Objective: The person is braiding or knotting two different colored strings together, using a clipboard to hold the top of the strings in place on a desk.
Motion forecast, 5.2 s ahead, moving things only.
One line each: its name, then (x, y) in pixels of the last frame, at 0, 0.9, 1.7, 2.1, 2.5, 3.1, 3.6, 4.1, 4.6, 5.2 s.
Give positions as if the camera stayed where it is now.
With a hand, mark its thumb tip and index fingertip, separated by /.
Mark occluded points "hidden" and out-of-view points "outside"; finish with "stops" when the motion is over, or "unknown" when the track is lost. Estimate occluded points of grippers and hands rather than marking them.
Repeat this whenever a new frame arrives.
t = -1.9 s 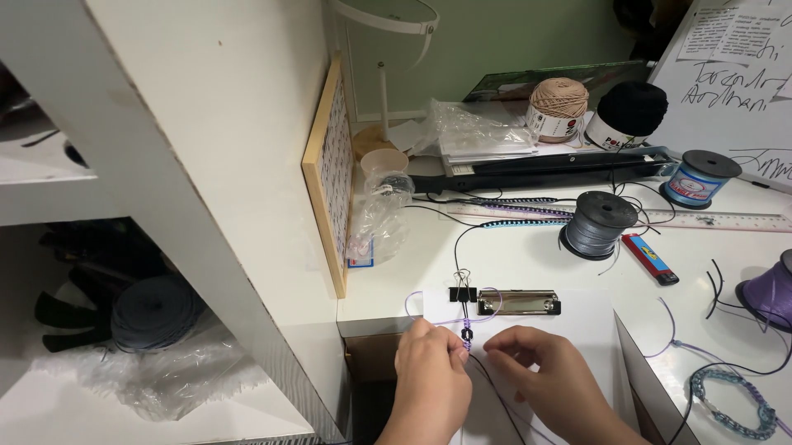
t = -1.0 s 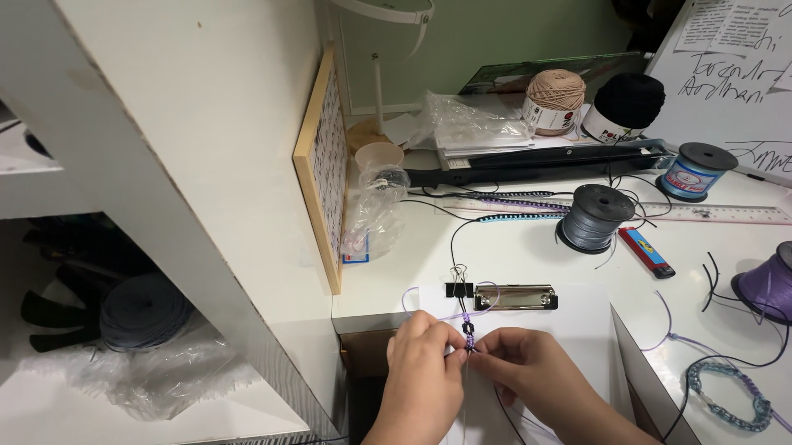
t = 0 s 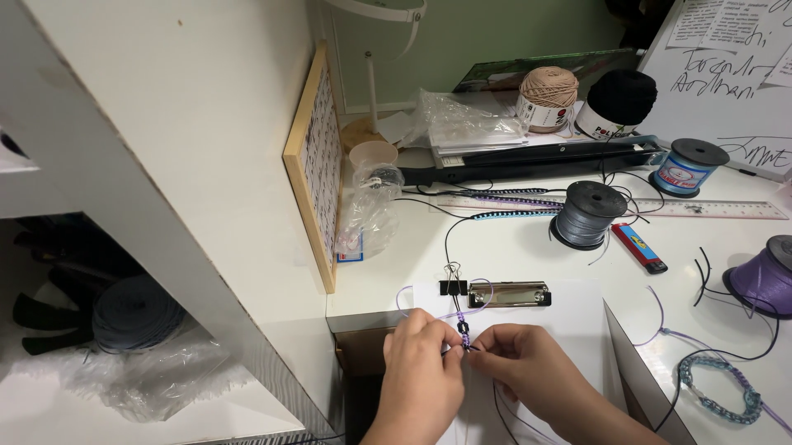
left hand: (455, 350)/(456, 350) (455, 344)/(460, 352) (465, 353)/(465, 359) (454, 349)/(460, 349) (444, 355)/(451, 342) (462, 406)/(460, 391) (431, 383)/(446, 358) (435, 377)/(445, 354) (440, 352)/(443, 353) (435, 347)/(448, 348)
right hand: (470, 355)/(478, 368) (473, 349)/(475, 363) (474, 337)/(470, 354) (477, 338)/(474, 355) (483, 354)/(474, 352) (491, 368)/(493, 375) (480, 363)/(466, 357) (488, 376)/(461, 362) (458, 372)/(476, 381) (473, 375)/(477, 382)

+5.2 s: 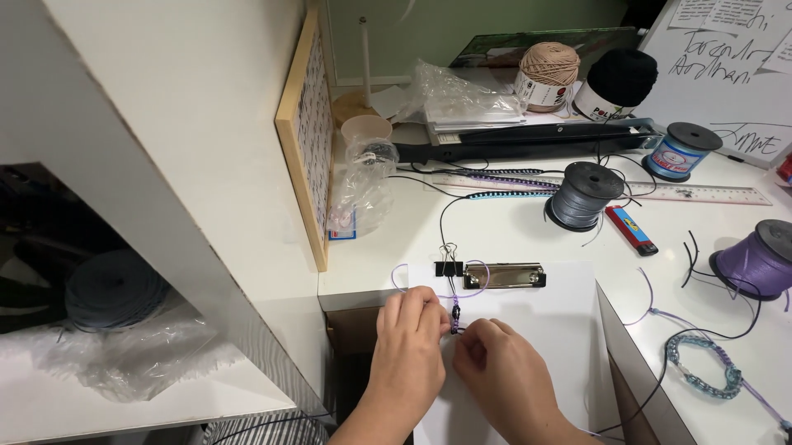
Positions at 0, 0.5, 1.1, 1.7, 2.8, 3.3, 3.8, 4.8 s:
left hand: (429, 326)/(443, 326) (430, 326)/(440, 323) (423, 320)/(436, 309) (429, 338)/(434, 333) (421, 336)/(434, 334) (445, 393)/(438, 389) (431, 424)/(431, 414) (481, 390)/(472, 336)
right hand: (466, 353)/(470, 360) (463, 353)/(473, 356) (466, 350)/(471, 342) (476, 342)/(477, 341) (468, 338)/(467, 344) (489, 330)/(492, 331) (488, 340)/(505, 338) (490, 343)/(513, 346)

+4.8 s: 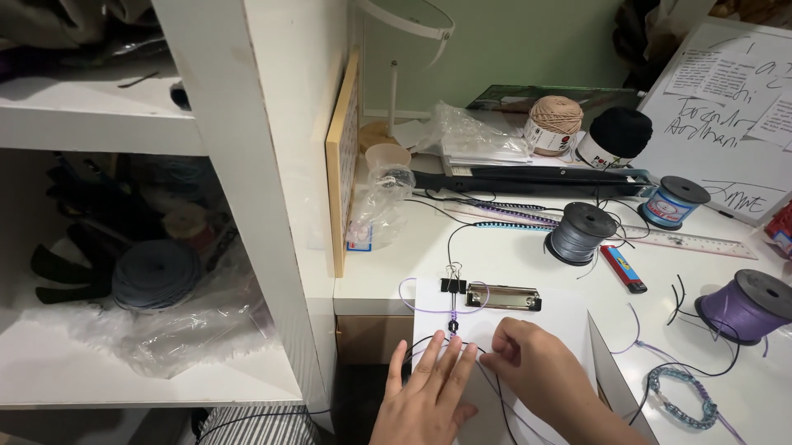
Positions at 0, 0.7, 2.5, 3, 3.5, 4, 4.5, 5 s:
left hand: (476, 402)/(472, 347) (433, 393)/(450, 358) unknown

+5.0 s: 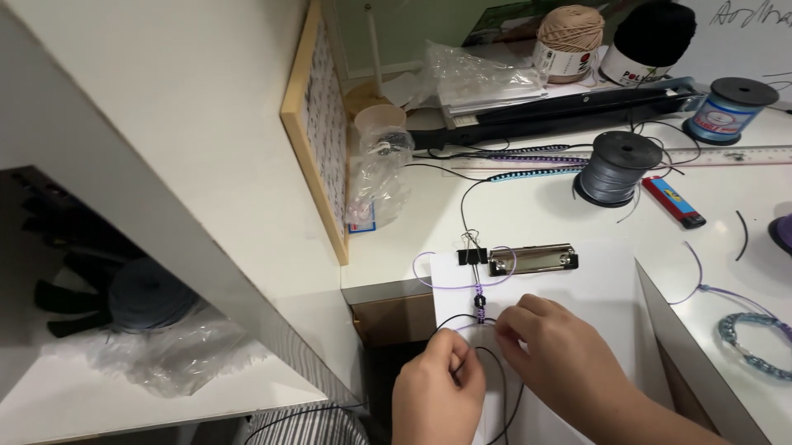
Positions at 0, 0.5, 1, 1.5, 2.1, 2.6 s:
purple and black knotted cord bracelet: (480, 316) (483, 316) (480, 318) (485, 317) (471, 319) (503, 325)
left hand: (467, 358)/(459, 369) (476, 344)/(470, 358) (482, 339)/(490, 347) (492, 333)/(498, 341) (463, 341)/(468, 345) (538, 380)/(538, 381)
right hand: (502, 335)/(507, 342) (506, 330)/(513, 338) (501, 333)/(502, 342) (501, 352)/(501, 361) (602, 242)/(593, 284) (719, 301)/(673, 354)

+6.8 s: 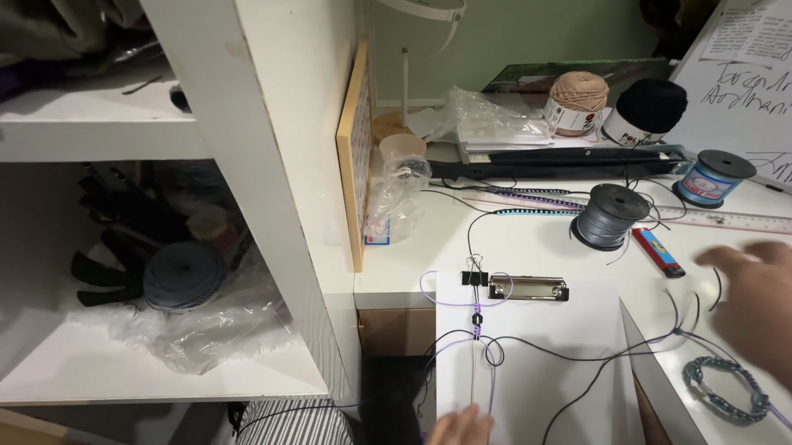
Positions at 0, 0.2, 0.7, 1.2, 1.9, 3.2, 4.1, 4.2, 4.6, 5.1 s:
left hand: (492, 440)/(489, 415) (495, 394)/(476, 385) (471, 394)/(463, 384) (459, 398)/(478, 366) (461, 402)/(470, 360) (472, 375)/(477, 359) (472, 380)/(467, 358) (470, 374)/(467, 364) (477, 379)/(472, 371) (456, 367)/(460, 359)
right hand: (733, 312)/(698, 258) (571, 321)/(544, 299) (502, 333)/(501, 344) (544, 312)/(537, 323) (557, 296)/(543, 292) (495, 330)/(494, 341) (509, 330)/(498, 316) (506, 334)/(499, 324) (512, 341)/(514, 347) (500, 347)/(496, 344)

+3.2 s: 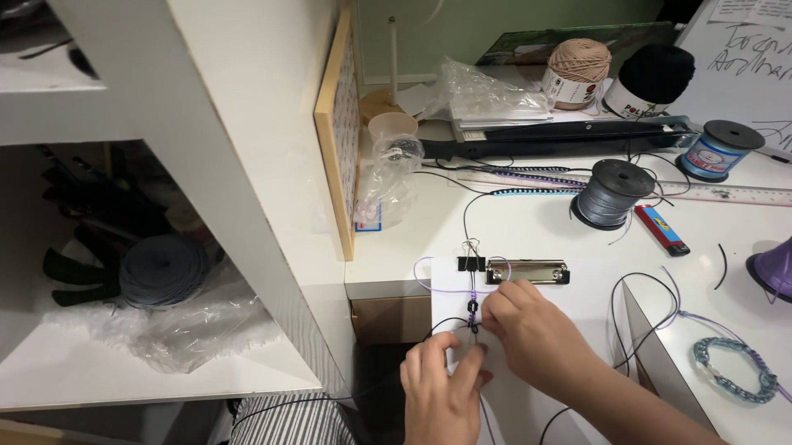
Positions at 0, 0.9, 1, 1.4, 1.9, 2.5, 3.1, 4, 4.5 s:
left hand: (476, 367)/(482, 351) (477, 372)/(471, 350) (475, 367)/(471, 357) (482, 371)/(477, 364) (460, 359)/(464, 351) (460, 369)/(468, 354) (460, 373)/(471, 365) (485, 368)/(478, 371) (459, 345)/(462, 355)
right hand: (499, 319)/(498, 331) (513, 319)/(502, 304) (511, 323)/(503, 312) (517, 331)/(520, 338) (506, 337)/(501, 334) (497, 307)/(502, 318) (502, 320)/(513, 331) (481, 349)/(490, 362) (484, 348)/(498, 352)

